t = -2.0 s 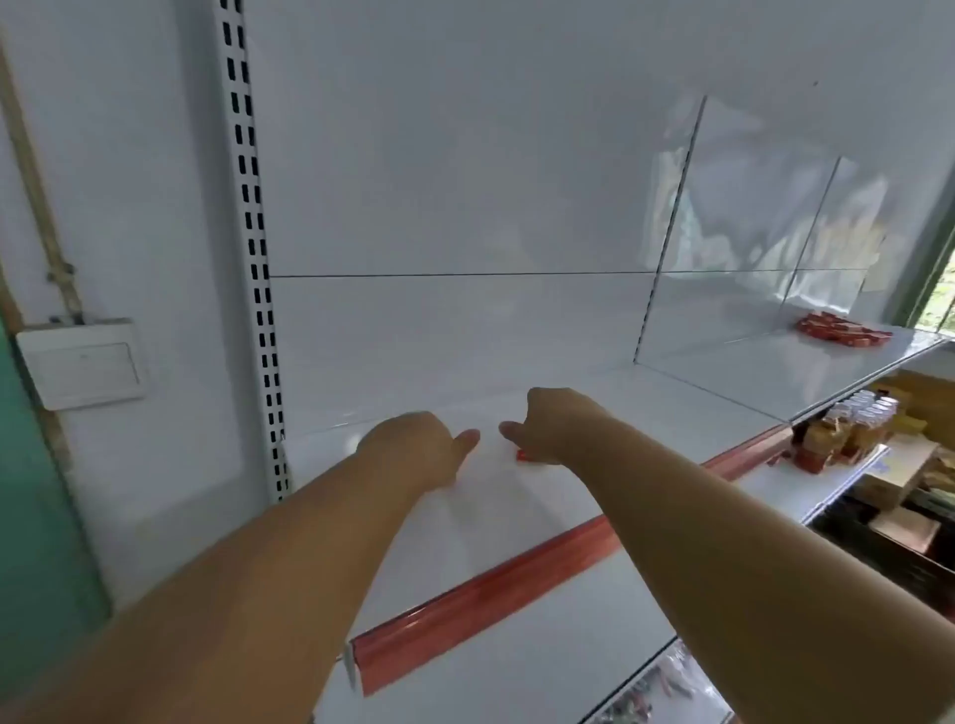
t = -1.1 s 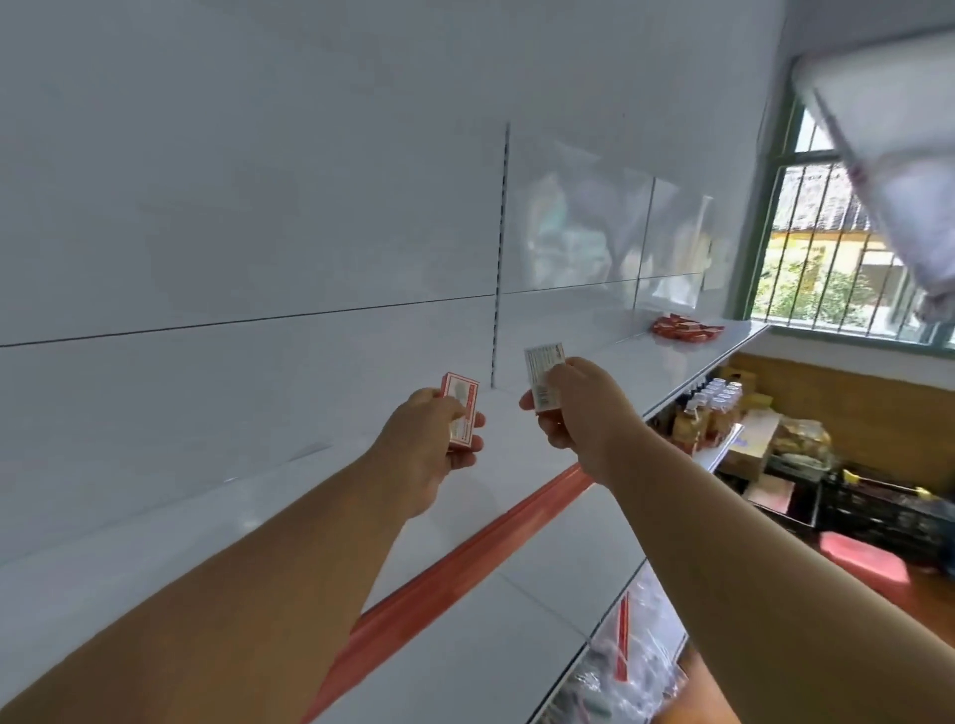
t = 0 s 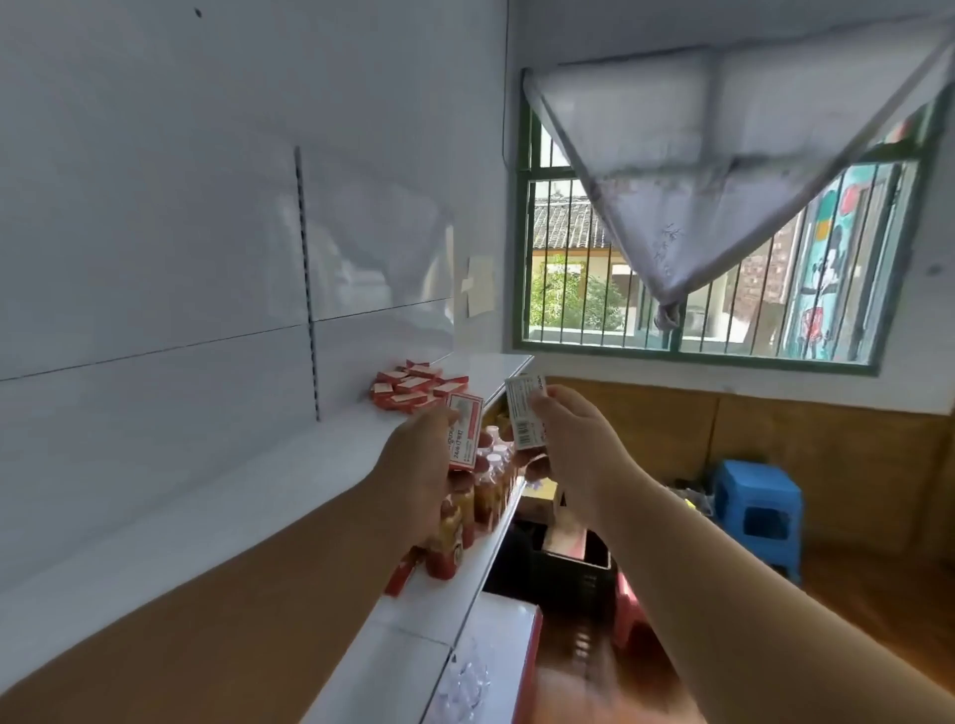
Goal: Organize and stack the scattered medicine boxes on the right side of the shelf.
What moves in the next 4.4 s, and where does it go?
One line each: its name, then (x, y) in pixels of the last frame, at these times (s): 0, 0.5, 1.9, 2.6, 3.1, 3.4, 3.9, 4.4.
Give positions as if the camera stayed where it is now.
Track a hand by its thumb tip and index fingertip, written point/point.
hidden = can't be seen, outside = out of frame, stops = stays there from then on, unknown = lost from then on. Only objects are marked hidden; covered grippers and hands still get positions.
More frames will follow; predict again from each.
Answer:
red-bordered white medicine box: (463, 430) (533, 362) (445, 365) stops
red and white barcode medicine box: (527, 412) (567, 351) (443, 363) stops
red-bordered white medicine box: hidden hidden hidden hidden (425, 340) (453, 332) (465, 347) (462, 354)
red-bordered white medicine box: hidden hidden hidden (445, 342) (463, 318) (483, 314) (486, 331) (489, 336)
left hand: (454, 418)/(468, 423) (530, 353)/(535, 357) (442, 358)/(435, 360) (431, 363)/(415, 361) (421, 327)/(417, 335) (450, 329)/(450, 327) (466, 346)/(459, 340) (463, 349)/(455, 346)
right hand: (535, 396)/(512, 404) (570, 344)/(558, 349) (438, 359)/(446, 359) (423, 359)/(409, 351) (440, 333)/(440, 330) (464, 328)/(457, 320) (469, 341)/(462, 342) (465, 343)/(461, 343)

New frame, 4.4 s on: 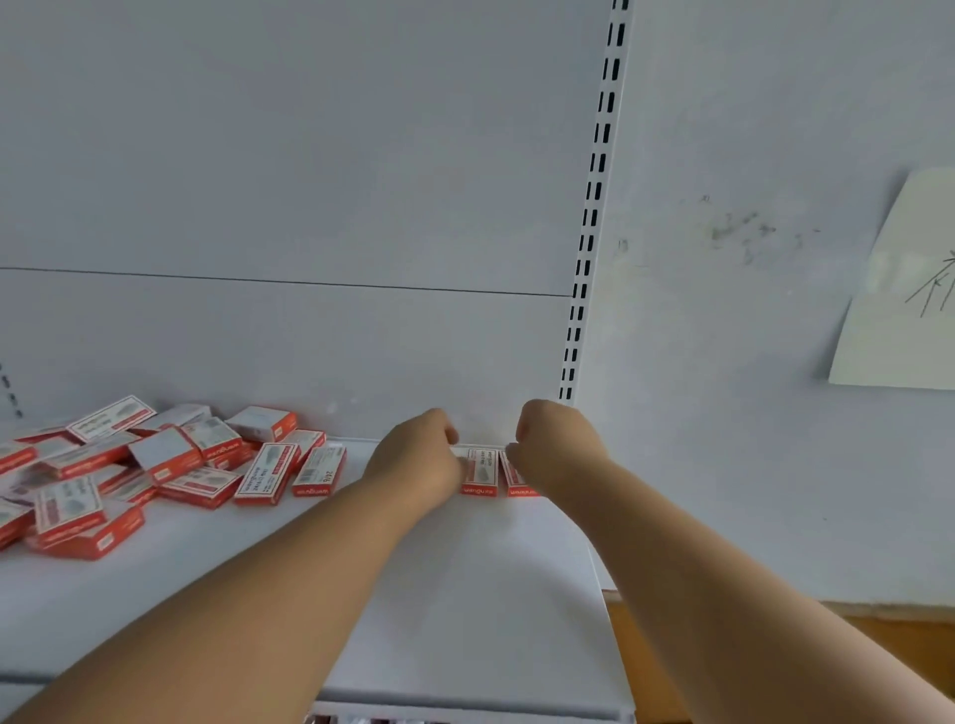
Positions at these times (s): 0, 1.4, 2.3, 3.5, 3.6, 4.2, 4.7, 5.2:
red-bordered white medicine box: (516, 475) (467, 473) stops
red-bordered white medicine box: hidden (71, 485) (58, 406) (483, 515) stops
red-bordered white medicine box: hidden hidden (150, 410) hidden hidden (534, 518) stops
white medicine box with orange sides: hidden (84, 526) (84, 526) (84, 526) (84, 526) (84, 526) (75, 458) outside
white medicine box with orange sides: hidden (156, 451) (156, 451) (156, 451) (156, 451) (165, 428) (173, 408) (78, 410)
left hand: (462, 458)/(454, 436) (58, 494)/(57, 471) (50, 411)/(44, 387) (412, 485)/(404, 468) (339, 480)/(339, 459) (33, 492)/(72, 470) (59, 480)/(78, 437) outside
right hand: (528, 447)/(524, 441) (117, 491)/(96, 497) (128, 427)/(162, 384) (454, 450)/(460, 444) (379, 441)/(387, 435) (121, 454)/(152, 437) (186, 408)/(172, 413) (80, 434)/(84, 405)

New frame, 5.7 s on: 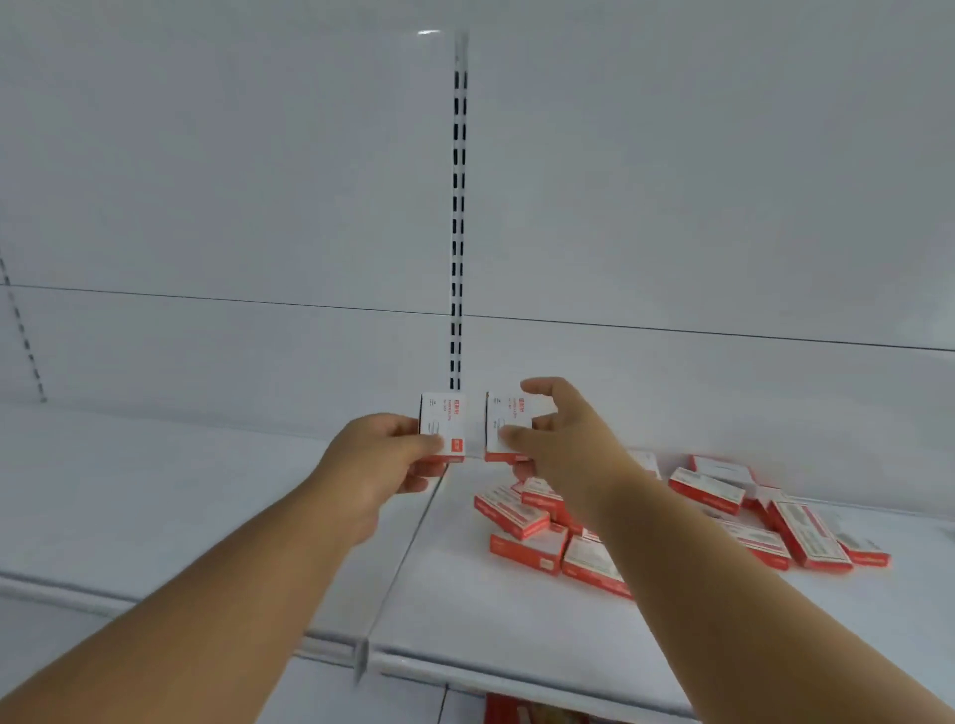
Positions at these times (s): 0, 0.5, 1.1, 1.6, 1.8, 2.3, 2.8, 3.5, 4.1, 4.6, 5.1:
white medicine box with orange sides: (442, 425) (376, 452) (371, 453) stops
white medicine box with orange sides: (507, 427) (414, 459) stops
red-bordered white medicine box: (510, 511) (510, 511) (510, 511) (519, 514) (502, 465) (750, 502) outside outside outside outside hidden
red-bordered white medicine box: hidden hidden hidden (576, 487) (606, 465) (848, 517) outside outside stops
left hand: (435, 445)/(439, 438) (369, 450)/(358, 456) (447, 448)/(440, 441) (511, 501)/(509, 479) (488, 459)/(491, 446) (740, 508)/(747, 476) outside outside (790, 539)/(800, 524) (581, 507)/(577, 481) (562, 438)/(577, 459)
right hand: (503, 434)/(517, 396) (426, 440)/(438, 431) (496, 427)/(498, 420) (584, 508)/(577, 477) (596, 481)/(596, 460) (849, 513)/(822, 513) outside outside (823, 475)/(850, 484) (614, 508)/(612, 467) (576, 492)/(587, 433)

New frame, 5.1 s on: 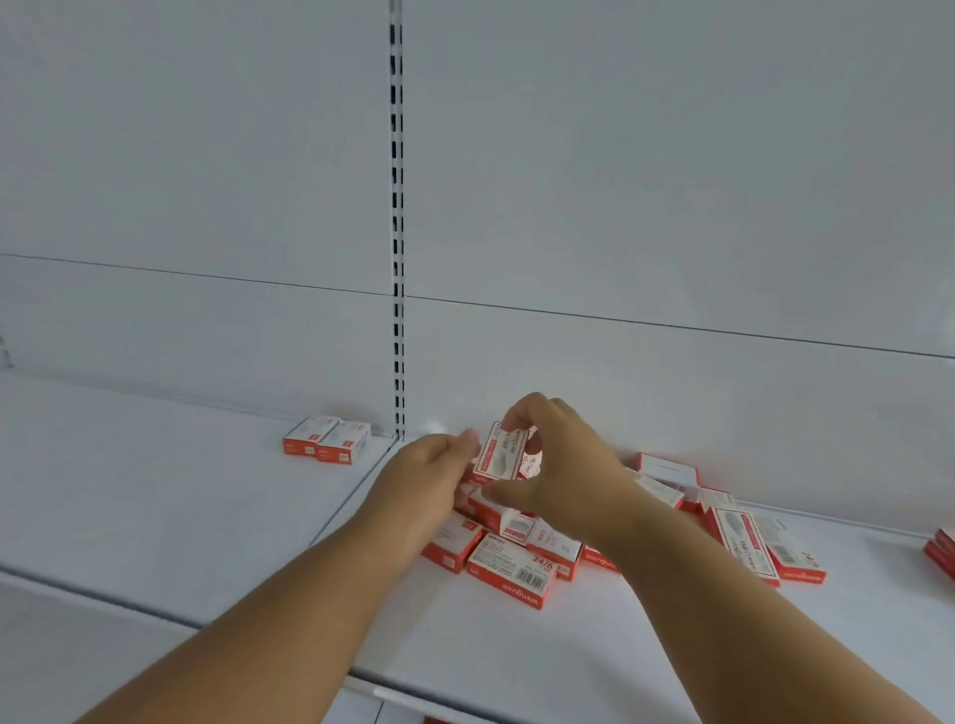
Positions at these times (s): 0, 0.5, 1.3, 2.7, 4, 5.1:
red-bordered white medicine box: (500, 451) (402, 418) (333, 405) outside outside outside
red-bordered white medicine box: hidden (458, 463) (361, 402) outside outside outside
white medicine box with orange sides: hidden hidden hidden hidden (546, 524) (498, 490)
left hand: (473, 431)/(490, 454) (385, 420)/(391, 414) (313, 399)/(323, 368) outside (675, 577)/(671, 570) (514, 509)/(494, 478)
right hand: (480, 489)/(500, 427) (439, 458)/(476, 433) (336, 432)/(352, 368) outside (708, 540)/(701, 525) (531, 535)/(535, 497)

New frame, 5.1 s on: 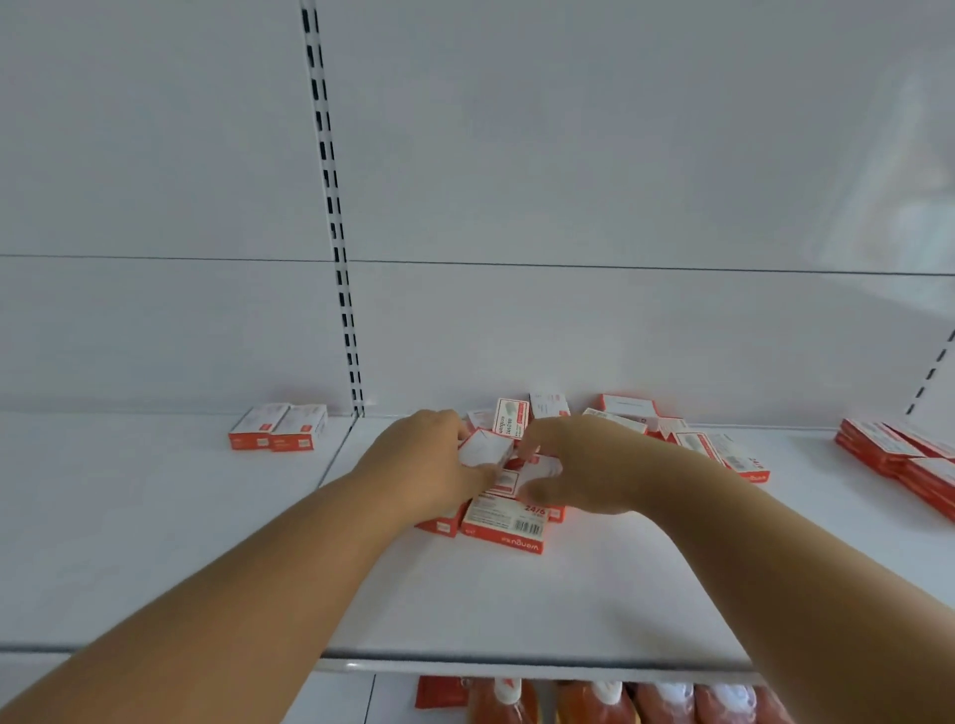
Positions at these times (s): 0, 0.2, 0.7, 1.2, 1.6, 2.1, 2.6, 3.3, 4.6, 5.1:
white medicine box with orange sides: (483, 449) (478, 431) (409, 381) (236, 447) (214, 470) (221, 471) stops
white medicine box with orange sides: (539, 476) (545, 464) (498, 411) (325, 419) (282, 462) stops
red-bordered white medicine box: hidden hidden hidden hidden hidden hidden hidden (471, 413) (762, 424) (943, 427)
red-bordered white medicine box: hidden hidden hidden hidden hidden hidden hidden hidden (901, 442) outside
left hand: (501, 465)/(474, 438) (487, 450)/(467, 402) (404, 382)/(414, 378) (218, 442)/(211, 427) (208, 460)/(178, 461) (295, 451)/(287, 433) (458, 435)/(478, 428) (483, 406)/(474, 403) (752, 424)/(739, 400) (910, 434)/(906, 418)
right hand: (521, 487)/(517, 450) (523, 477)/(525, 421) (499, 406)/(491, 385) (324, 416)/(330, 425) (279, 452)/(283, 454) (352, 429)/(359, 435) (515, 447)/(508, 440) (509, 401)/(514, 386) (890, 437)/(880, 441) outside

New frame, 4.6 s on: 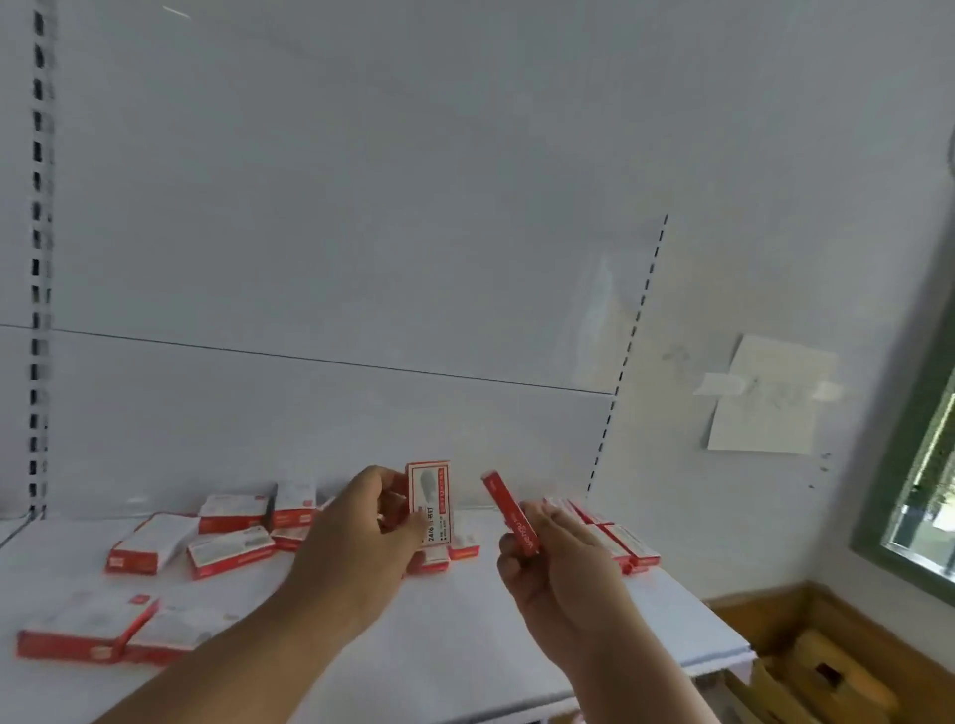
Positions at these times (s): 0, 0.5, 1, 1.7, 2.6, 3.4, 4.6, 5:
red-bordered white medicine box: (428, 503) (556, 500) (555, 502) hidden (564, 508) stops
red-bordered white medicine box: (510, 512) (626, 505) (601, 497) hidden (589, 501) (589, 501) hidden hidden
white medicine box with orange sides: (294, 503) (294, 503) (294, 503) (294, 503) (305, 493) (293, 465) outside hidden
white medicine box with orange sides: (373, 495) (373, 495) (373, 495) (373, 495) (364, 494) (381, 445) outside hidden
left hand: (426, 503)/(420, 484) (552, 505)/(550, 494) (545, 496)/(550, 509) (526, 504)/(519, 492) (294, 485)/(294, 473) (277, 471)/(274, 424) outside outside
right hand: (518, 509)/(510, 513) (610, 492)/(602, 511) (600, 485)/(604, 487) (528, 467)/(533, 474) (382, 500)/(378, 482) (379, 459)/(388, 428) outside (36, 463)/(36, 487)

